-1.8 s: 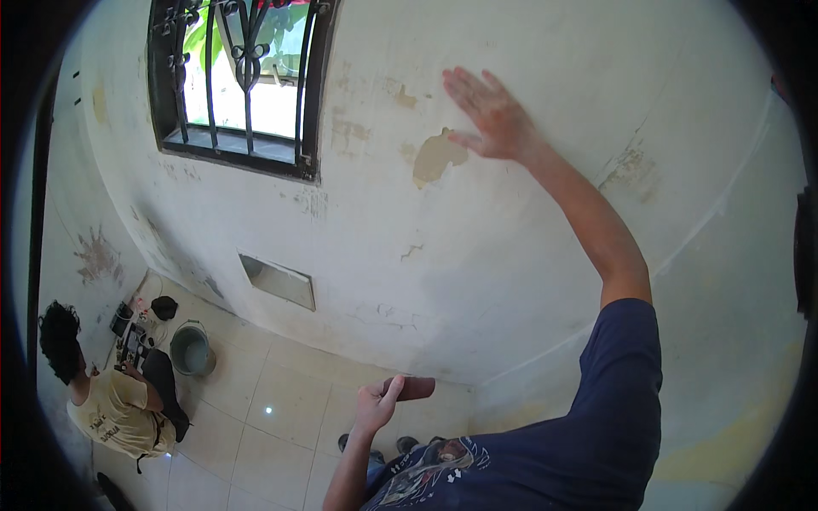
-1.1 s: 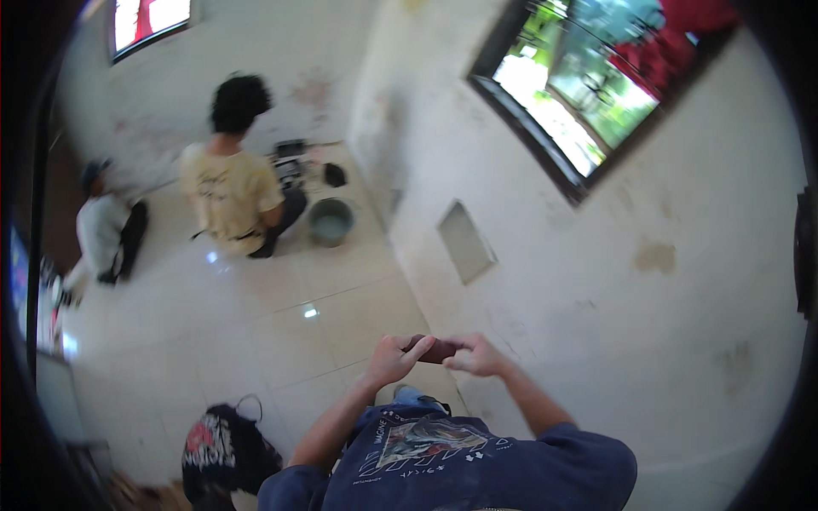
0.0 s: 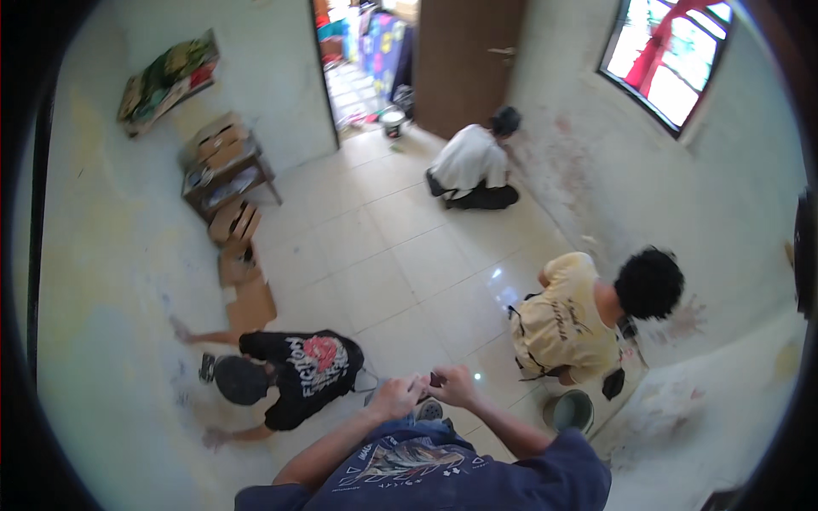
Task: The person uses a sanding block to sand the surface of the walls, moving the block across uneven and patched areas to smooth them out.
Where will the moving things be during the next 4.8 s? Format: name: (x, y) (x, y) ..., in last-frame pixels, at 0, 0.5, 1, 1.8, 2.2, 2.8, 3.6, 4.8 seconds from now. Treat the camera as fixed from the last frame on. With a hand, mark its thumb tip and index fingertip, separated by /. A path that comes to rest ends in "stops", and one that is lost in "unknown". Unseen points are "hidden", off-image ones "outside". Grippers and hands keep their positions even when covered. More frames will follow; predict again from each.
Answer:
reddish-brown folded sandpaper: (432, 382) (359, 256) (313, 192) (291, 112) (290, 87) (308, 71) (276, 62) (257, 40)
left hand: (425, 379)/(421, 388) (351, 243)/(353, 265) (309, 186)/(315, 202) (285, 113)/(289, 120) (290, 85)/(291, 91) (305, 72)/(311, 78) (284, 59)/(275, 61) (265, 40)/(253, 40)
right hand: (424, 386)/(435, 382) (352, 259)/(358, 252) (310, 195)/(306, 184) (287, 113)/(287, 108) (292, 82)/(293, 79) (309, 65)/(309, 64) (310, 32)/(310, 35) (311, 31)/(311, 34)

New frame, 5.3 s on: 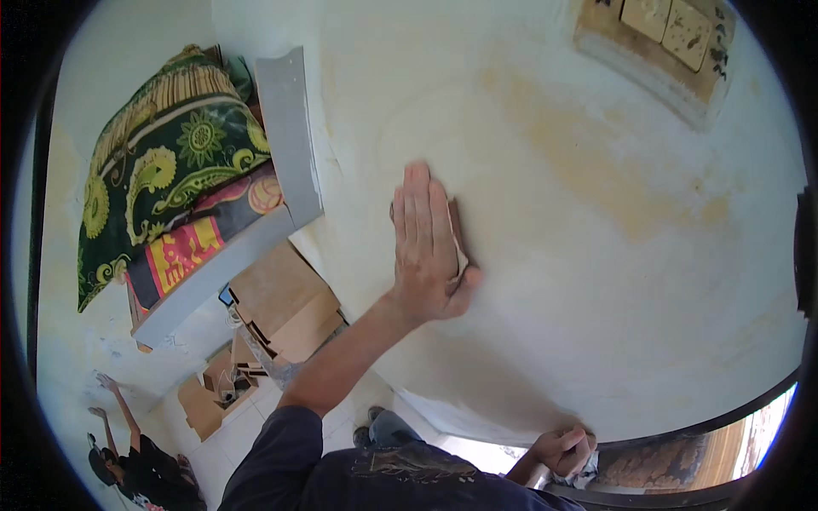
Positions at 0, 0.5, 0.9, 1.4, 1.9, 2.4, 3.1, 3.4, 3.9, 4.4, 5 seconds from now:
reddish-brown folded sandpaper: (435, 234) (441, 265) (440, 265) (411, 187) (397, 173) (387, 226) (461, 375) (528, 448) (539, 488) (489, 489) outside
left hand: (479, 267)/(430, 180) (470, 294)/(462, 222) (474, 302)/(471, 238) (439, 217)/(427, 161) (418, 199)/(403, 142) (415, 250)/(392, 198) (491, 396)/(481, 357) (544, 466)/(543, 438) (545, 496)/(539, 478) (481, 509)/(474, 489) outside
right hand: (581, 433)/(577, 429) (586, 430)/(575, 430) (586, 432)/(576, 430) (589, 429)/(577, 428) (591, 431)/(577, 433) (598, 425)/(582, 427) (596, 410)/(585, 414) (566, 437)/(562, 433) (551, 475)/(530, 469) (488, 496)/(490, 480) outside

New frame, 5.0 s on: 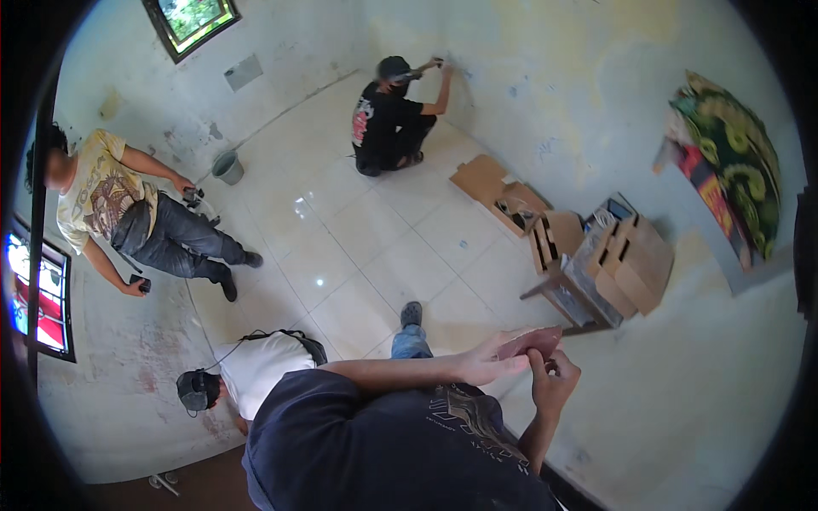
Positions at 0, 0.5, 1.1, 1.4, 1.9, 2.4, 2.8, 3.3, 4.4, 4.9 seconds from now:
reddish-brown folded sandpaper: (532, 344) (379, 195) (334, 115) (330, 101) (307, 72) (295, 61) (282, 60) (254, 66) (267, 42) (277, 26)
left hand: (525, 359)/(548, 338) (398, 189)/(393, 194) (356, 112)/(348, 111) (348, 100)/(343, 100) (315, 66)/(313, 72) (302, 58)/(299, 62) (289, 56)/(288, 60) (255, 58)/(258, 63) (269, 39)/(269, 42) (276, 24)/(281, 23)
right hand: (528, 351)/(536, 351) (385, 216)/(397, 208) (345, 137)/(353, 144) (335, 120)/(344, 128) (306, 90)/(313, 93) (303, 85)/(311, 93) (283, 72)/(290, 74) (255, 74)/(261, 79) (271, 40)/(273, 46) (273, 26)/(276, 31)

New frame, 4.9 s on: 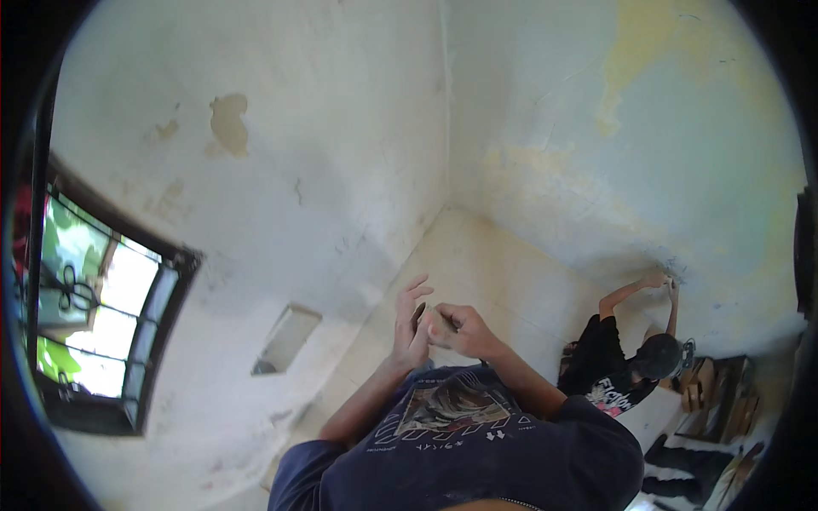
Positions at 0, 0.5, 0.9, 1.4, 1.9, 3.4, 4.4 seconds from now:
reddish-brown folded sandpaper: (432, 319) (412, 278) (524, 159) (626, 66) (622, 55) (639, 31) outside
left hand: (429, 315)/(428, 290) (411, 276)/(413, 258) (442, 191)/(447, 194) (513, 101)/(516, 107) (530, 38)/(531, 47) (537, 35)/(536, 42) (530, 29)/(528, 40)
right hand: (426, 332)/(425, 323) (403, 297)/(413, 270) (516, 172)/(523, 145) (615, 77)/(634, 56) (591, 51)/(623, 49) (626, 34)/(635, 19) (619, 5)/outside

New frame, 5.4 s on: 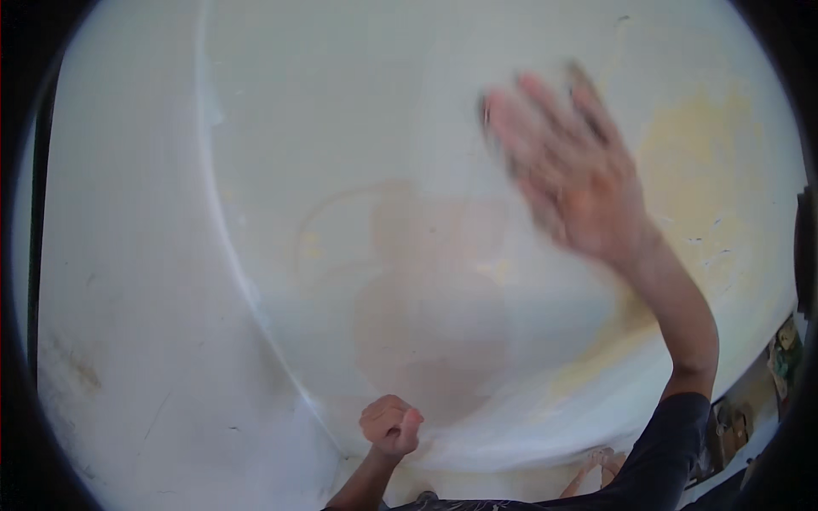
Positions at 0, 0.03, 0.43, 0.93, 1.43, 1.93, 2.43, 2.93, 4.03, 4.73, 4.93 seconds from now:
reddish-brown folded sandpaper: (539, 121) (524, 92) (371, 275) (289, 277) (285, 285) (275, 282) (303, 334) (294, 327) (304, 356) (330, 385) (311, 319)
left hand: (416, 407)/(412, 424) (416, 408)/(411, 425) (365, 431)/(359, 445) (330, 442)/(327, 456) (315, 436)/(316, 450) (307, 432)/(310, 446) (311, 428)/(312, 443) (298, 430)/(303, 445) (288, 434)/(296, 450) (287, 434)/(298, 450) (282, 430)/(295, 447)
right hand: (516, 207)/(471, 158) (504, 172)/(458, 113) (391, 306)/(342, 289) (304, 293)/(266, 279) (306, 306)/(269, 298) (290, 308)/(256, 287) (320, 360)/(288, 345) (304, 347)/(277, 324) (312, 375)/(288, 353) (341, 403)/(319, 387) (317, 361)/(296, 333)

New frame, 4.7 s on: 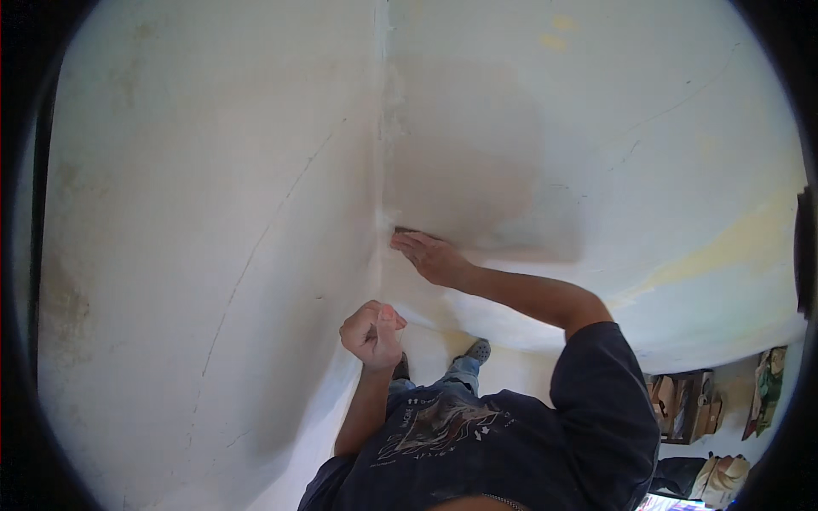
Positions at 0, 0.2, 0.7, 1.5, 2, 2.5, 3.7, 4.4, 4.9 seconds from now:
reddish-brown folded sandpaper: (408, 238) (418, 151) (389, 213) (398, 234) (466, 326) (385, 280) (365, 258) (367, 255) (359, 240)
left hand: (381, 306)/(391, 327) (375, 301)/(387, 323) (377, 305)/(390, 326) (388, 307)/(393, 327) (468, 333)/(468, 313) (380, 268)/(391, 276) (355, 255)/(366, 251) (382, 251)/(379, 245) (382, 241)/(360, 236)
right hand: (418, 261)/(395, 240) (418, 206)/(396, 169) (405, 240)/(382, 218) (400, 261)/(386, 238) (474, 327)/(463, 326) (618, 215)/(608, 202) (678, 227)/(636, 233) (693, 231)/(658, 238) (683, 220)/(637, 217)

